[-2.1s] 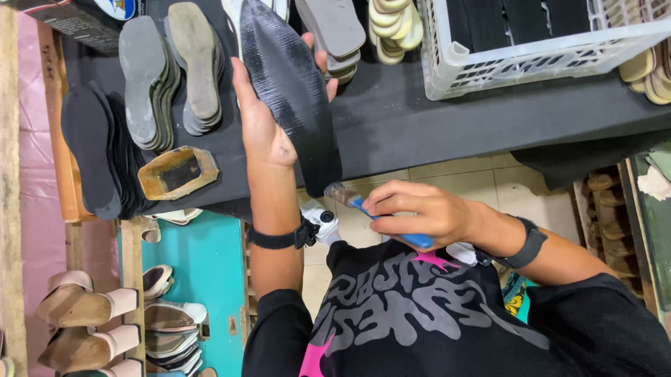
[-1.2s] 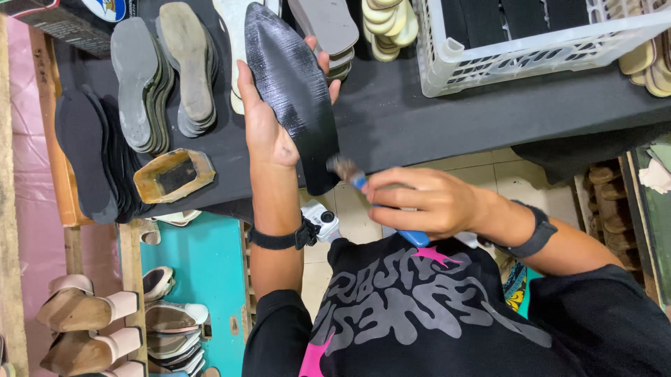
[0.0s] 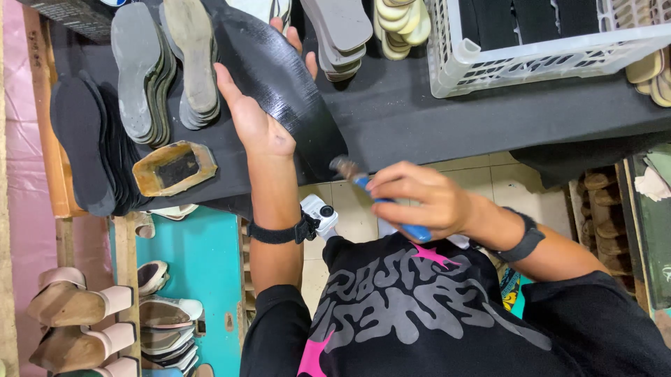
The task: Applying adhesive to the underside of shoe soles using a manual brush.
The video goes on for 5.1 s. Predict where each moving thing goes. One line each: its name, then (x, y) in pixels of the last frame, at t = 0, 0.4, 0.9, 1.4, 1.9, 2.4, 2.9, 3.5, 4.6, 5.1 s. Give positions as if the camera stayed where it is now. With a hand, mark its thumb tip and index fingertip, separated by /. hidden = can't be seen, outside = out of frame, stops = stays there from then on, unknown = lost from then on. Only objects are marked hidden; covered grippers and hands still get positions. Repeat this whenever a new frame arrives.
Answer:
black pointed insole: (279, 88) (319, 99) (345, 132) (336, 130) (276, 148) (217, 162) (160, 161) (156, 166) (108, 166) (105, 167)
blue-handled glue brush: (380, 196) (391, 187) (387, 79) (382, 125) (291, 184) (204, 131) (165, 190) (161, 218) (119, 206) (148, 254)
left hand: (214, 62)/(261, 22) (258, 71)/(322, 45) (304, 99)/(356, 87) (295, 96)/(349, 82) (231, 114)/(281, 97) (170, 132)/(223, 115) (106, 133)/(162, 113) (100, 139)/(157, 117) (46, 152)/(86, 121) (46, 153)/(77, 124)
right hand: (384, 215)/(378, 210) (391, 196)/(387, 191) (385, 99)/(380, 83) (381, 130)/(374, 122) (302, 212)/(289, 196) (188, 146)/(175, 141) (153, 205)/(143, 198) (158, 229)/(140, 223) (110, 219)/(89, 218) (154, 274)/(137, 267)

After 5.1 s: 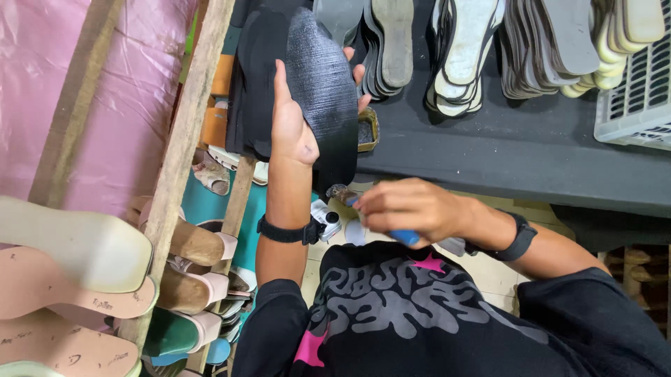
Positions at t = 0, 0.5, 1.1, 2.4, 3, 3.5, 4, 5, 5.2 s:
black pointed insole: (325, 103) (291, 104) (278, 137) (643, 165) outside outside (627, 33) stops
blue-handled glue brush: (372, 214) (369, 196) (355, 122) (355, 115) stops
left hand: (276, 60)/(334, 47) (236, 69)/(294, 52) (226, 111)/(277, 91) (639, 114)/(640, 138) outside outside outside/(661, 41) outside/(667, 52) outside/(667, 63)
right hand: (379, 238)/(368, 224) (371, 214)/(363, 209) (361, 148)/(341, 130) (666, 176)/outside outside outside (647, 10)/(644, 2) (627, 24)/(621, 17) (655, 11)/(652, 3)

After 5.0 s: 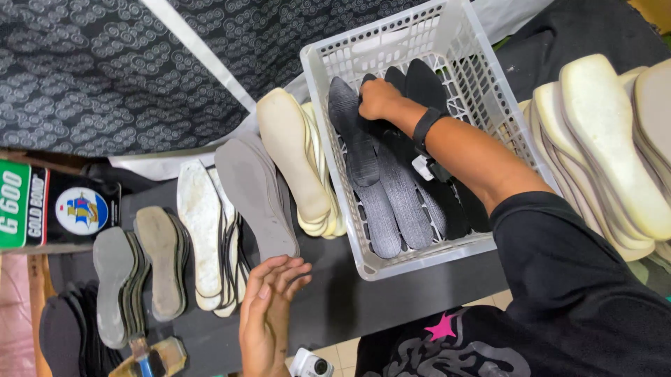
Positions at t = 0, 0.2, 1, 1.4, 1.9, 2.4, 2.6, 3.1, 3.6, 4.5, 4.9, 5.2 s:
blue-handled glue brush: (144, 361) (144, 361) (144, 361) (144, 361) outside (160, 373) outside outside outside outside outside outside
black pointed insole: (63, 340) (63, 340) (63, 340) (63, 340) (93, 365) (99, 359) (105, 359) outside outside outside outside outside
left hand: (267, 284)/(283, 258) (257, 316)/(274, 285) outside outside outside outside outside outside outside outside outside outside
right hand: (367, 105)/(363, 96) (376, 86)/(373, 77) (326, 273)/(318, 258) outside outside outside outside outside outside outside outside outside

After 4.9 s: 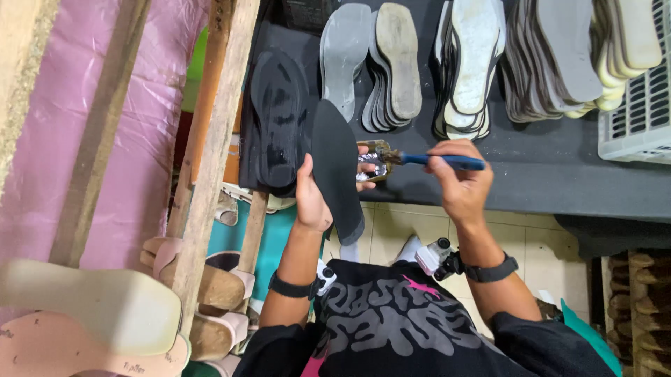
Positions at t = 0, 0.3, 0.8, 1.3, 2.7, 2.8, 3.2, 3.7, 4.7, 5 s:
blue-handled glue brush: (430, 159) (461, 145) (462, 149) (516, 188) (571, 225) (569, 238) (567, 214) (594, 215) (545, 249) (579, 256)
black pointed insole: (337, 170) (358, 173) (399, 179) (449, 184) (503, 198) (503, 193) (511, 188) (508, 189) (499, 153) (492, 153)
left hand: (305, 154)/(353, 144) (335, 153)/(369, 135) (386, 151)/(409, 131) (440, 149)/(472, 152) (461, 173)/(519, 167) (459, 172)/(517, 168) (489, 154)/(545, 154) (483, 154)/(542, 153) (487, 118)/(534, 118) (481, 113)/(525, 112)
right hand: (430, 160)/(431, 156) (475, 147)/(475, 136) (469, 154)/(478, 142) (532, 195)/(550, 187) (595, 246)/(613, 236) (590, 262)/(604, 252) (589, 234)/(607, 225) (616, 238)/(630, 232) (569, 268)/(572, 262) (595, 278)/(601, 274)

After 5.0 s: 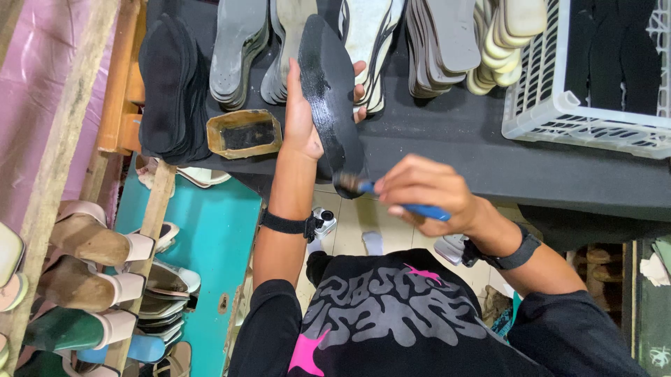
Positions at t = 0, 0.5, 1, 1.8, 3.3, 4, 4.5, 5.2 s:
blue-handled glue brush: (393, 197) (365, 216) (400, 201) (401, 133) (438, 169) (394, 217) (415, 158) (415, 210)
black pointed insole: (331, 103) (323, 93) (328, 102) (352, 155) (363, 161) (357, 157) (365, 160) (366, 149)
left hand: (288, 57)/(346, 55) (281, 55)/(338, 50) (286, 63)/(351, 59) (322, 125)/(368, 121) (333, 122)/(379, 125) (325, 120)/(372, 120) (342, 127)/(384, 127) (336, 120)/(378, 116)
right hand: (386, 214)/(381, 206) (369, 234)/(359, 223) (393, 205)/(394, 197) (392, 152)/(397, 141) (425, 181)/(433, 170) (392, 234)/(388, 226) (408, 170)/(411, 162) (406, 218)/(408, 209)

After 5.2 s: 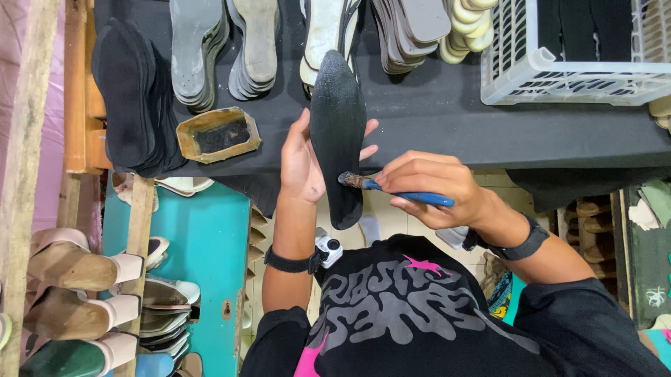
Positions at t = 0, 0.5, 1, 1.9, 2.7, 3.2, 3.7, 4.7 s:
blue-handled glue brush: (396, 191) (412, 173) (387, 182) (402, 198) (395, 171) (380, 160) (372, 162) (249, 185)
black pointed insole: (339, 136) (348, 130) (346, 125) (332, 115) (311, 104) (303, 98) (275, 92) (185, 78)
left hand: (303, 111)/(345, 101) (316, 122)/(345, 99) (309, 105)/(360, 94) (293, 90)/(340, 75) (270, 84)/(311, 61) (261, 85)/(309, 61) (231, 81)/(277, 54) (133, 59)/(176, 30)
right hand: (388, 200)/(389, 190) (404, 182)/(406, 170) (383, 190)/(385, 180) (393, 211)/(396, 200) (388, 180)/(391, 172) (373, 171)/(376, 158) (367, 169)/(368, 162) (243, 194)/(246, 186)

